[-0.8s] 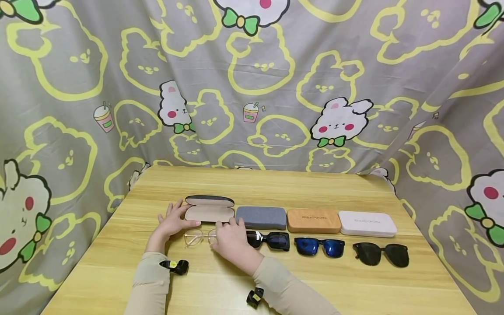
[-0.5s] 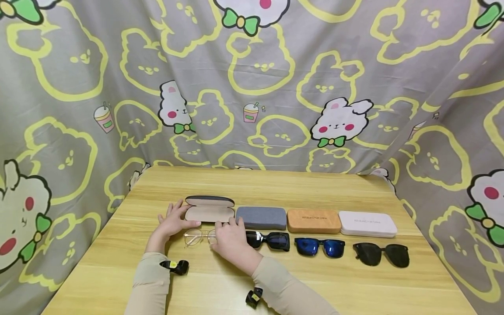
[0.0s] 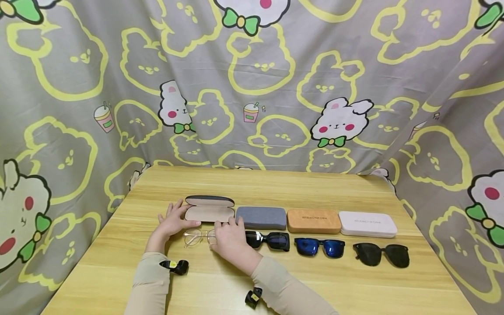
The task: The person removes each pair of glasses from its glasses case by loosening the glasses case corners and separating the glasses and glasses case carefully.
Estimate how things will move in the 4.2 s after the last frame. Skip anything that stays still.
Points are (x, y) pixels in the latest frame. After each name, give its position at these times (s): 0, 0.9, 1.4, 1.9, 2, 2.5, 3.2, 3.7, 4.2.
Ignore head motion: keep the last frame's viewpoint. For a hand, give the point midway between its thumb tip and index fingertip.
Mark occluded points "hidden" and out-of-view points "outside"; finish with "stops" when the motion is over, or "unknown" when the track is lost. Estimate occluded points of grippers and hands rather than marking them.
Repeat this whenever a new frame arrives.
right hand: (214, 239) (213, 239) (214, 233) (217, 224) (218, 222) (218, 211) (219, 197) stops

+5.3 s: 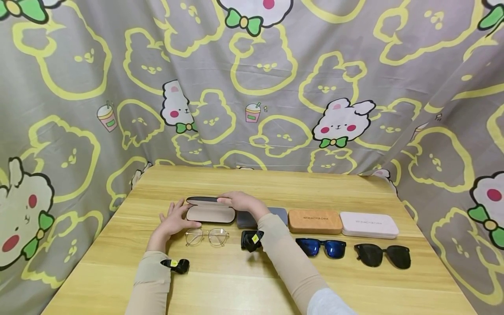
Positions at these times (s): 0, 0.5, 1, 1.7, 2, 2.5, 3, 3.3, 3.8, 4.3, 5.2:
right hand: (216, 201) (215, 202) (215, 203) (215, 205) (215, 209) (215, 210) (215, 209) (215, 210) (215, 211) (214, 214) (215, 215)

